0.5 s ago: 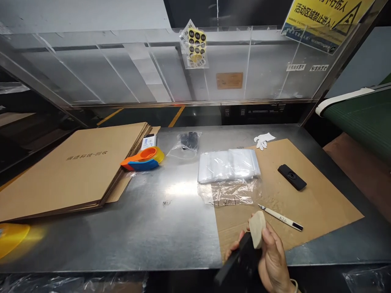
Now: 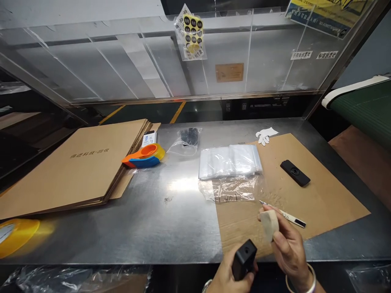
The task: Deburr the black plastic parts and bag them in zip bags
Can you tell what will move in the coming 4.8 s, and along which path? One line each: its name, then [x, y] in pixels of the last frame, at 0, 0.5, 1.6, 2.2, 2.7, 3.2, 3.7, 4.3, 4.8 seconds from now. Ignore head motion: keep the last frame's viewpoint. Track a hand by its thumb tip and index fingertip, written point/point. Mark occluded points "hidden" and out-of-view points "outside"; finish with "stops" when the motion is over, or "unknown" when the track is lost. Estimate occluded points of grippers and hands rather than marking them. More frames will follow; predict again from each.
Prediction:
black plastic shell part: [244, 260] [247, 278] hidden [232, 248] [241, 275] [239, 240] [231, 251] [233, 247] [243, 255]
beige wedge-shaped rubbing block: [269, 225] [255, 253] [244, 244] [267, 235] [241, 238] [231, 264] [238, 286] [281, 196] [283, 197]
right hand: [274, 234]/[264, 209] [258, 264]/[244, 237] [247, 256]/[239, 231] [266, 246]/[259, 227] [243, 250]/[233, 231] [232, 273]/[226, 258] outside/[236, 269] [280, 197]/[282, 190] [251, 249]/[245, 232]

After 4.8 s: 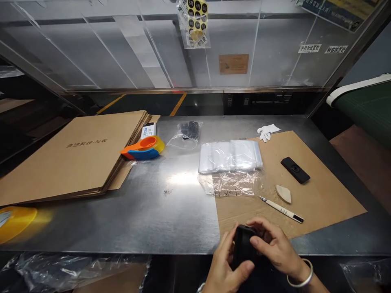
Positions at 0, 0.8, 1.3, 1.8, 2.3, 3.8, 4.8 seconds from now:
black plastic shell part: [244, 248] [245, 264] [245, 263] [245, 262] [221, 244] [204, 233] [188, 242]
cream-handled utility knife: [282, 210] [282, 210] [282, 210] [282, 210] [275, 210] [230, 269] [224, 263]
left hand: [250, 261]/[243, 227] [233, 244]/[256, 258] [234, 243]/[257, 258] [233, 242]/[255, 254] [208, 225]/[231, 229] [186, 231]/[210, 215] [160, 264]/[190, 225]
right hand: [251, 243]/[246, 226] [254, 247]/[255, 239] [255, 248]/[253, 239] [255, 247]/[255, 240] [272, 210]/[274, 209] [232, 273]/outside [239, 266]/[227, 255]

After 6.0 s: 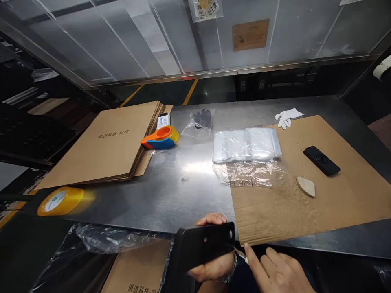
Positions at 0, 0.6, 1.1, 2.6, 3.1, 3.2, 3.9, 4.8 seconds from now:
black plastic shell part: [205, 245] [214, 223] [220, 226] [227, 225] [227, 226] [227, 226] [252, 232] [266, 260]
cream-handled utility knife: [246, 259] [263, 240] [259, 249] [260, 248] [257, 245] [261, 258] [262, 251] [278, 223]
left hand: [185, 276]/[207, 223] [197, 216]/[218, 206] [202, 217]/[225, 208] [212, 211]/[235, 209] unknown
right hand: [256, 273]/[247, 247] [267, 244]/[254, 234] [263, 254]/[256, 239] [261, 250]/[269, 258] [260, 244]/[267, 260] [256, 251]/[265, 278] [249, 259]/[263, 259] [265, 225]/[260, 223]

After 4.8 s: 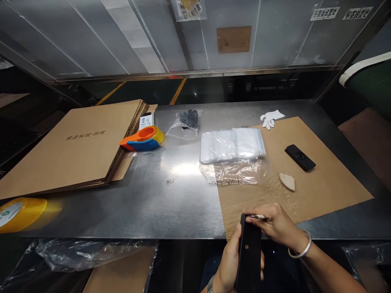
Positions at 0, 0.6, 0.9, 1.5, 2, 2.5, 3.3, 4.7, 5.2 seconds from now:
black plastic shell part: [249, 253] [244, 243] [247, 246] [244, 243] [248, 246] [246, 216] [251, 246] stops
cream-handled utility knife: [260, 216] [262, 224] [266, 210] [274, 224] [264, 217] [284, 230] [258, 233] [257, 228] [259, 235]
left hand: [240, 222]/[263, 260] [234, 223]/[251, 230] [234, 226]/[259, 244] [232, 218]/[257, 243] [237, 221]/[261, 241] [219, 208]/[237, 210] [244, 235]/[237, 219] [246, 239]/[238, 217] [245, 238]/[237, 218]
right hand: [248, 220]/[243, 219] [250, 230]/[250, 225] [253, 207]/[258, 223] [259, 229]/[256, 220] [254, 223]/[254, 208] [266, 231]/[265, 219] [260, 238]/[252, 232] [260, 230]/[257, 236] [262, 240]/[257, 240]

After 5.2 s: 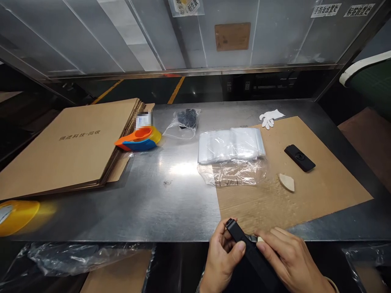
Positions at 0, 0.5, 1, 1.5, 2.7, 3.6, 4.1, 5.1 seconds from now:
cream-handled utility knife: [258, 239] [259, 240] [260, 240] [259, 239] [261, 238] [258, 234] [259, 239] [255, 229]
left hand: [244, 243]/[236, 221] [244, 243]/[237, 221] [245, 243]/[238, 221] [246, 243]/[239, 222] [246, 244]/[239, 222] [248, 248]/[240, 222] [246, 247]/[240, 224] [249, 253]/[244, 228]
right hand: [261, 245]/[257, 244] [262, 244]/[254, 238] [262, 245]/[255, 239] [263, 244]/[256, 239] [265, 243]/[257, 236] [264, 238]/[259, 237] [262, 244]/[256, 237] [259, 235]/[255, 235]

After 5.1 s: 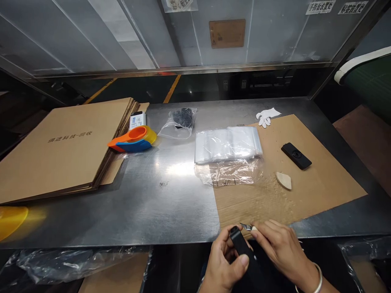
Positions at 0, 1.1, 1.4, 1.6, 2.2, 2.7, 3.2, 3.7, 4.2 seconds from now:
cream-handled utility knife: [252, 229] [270, 242] [280, 265] [281, 264] [282, 267] [277, 249] [270, 247] [277, 245] [280, 268]
left hand: [246, 253]/[242, 228] [246, 255]/[244, 231] [247, 254]/[243, 231] [249, 255]/[245, 232] [249, 256]/[245, 233] [251, 258]/[240, 230] [254, 260]/[240, 231] [248, 251]/[240, 229] [248, 252]/[239, 229]
right hand: [257, 234]/[253, 235] [249, 243]/[246, 242] [256, 256]/[247, 249] [257, 255]/[253, 257] [259, 256]/[254, 257] [253, 248]/[250, 251] [254, 249]/[257, 255] [254, 244]/[252, 244] [256, 253]/[249, 251]

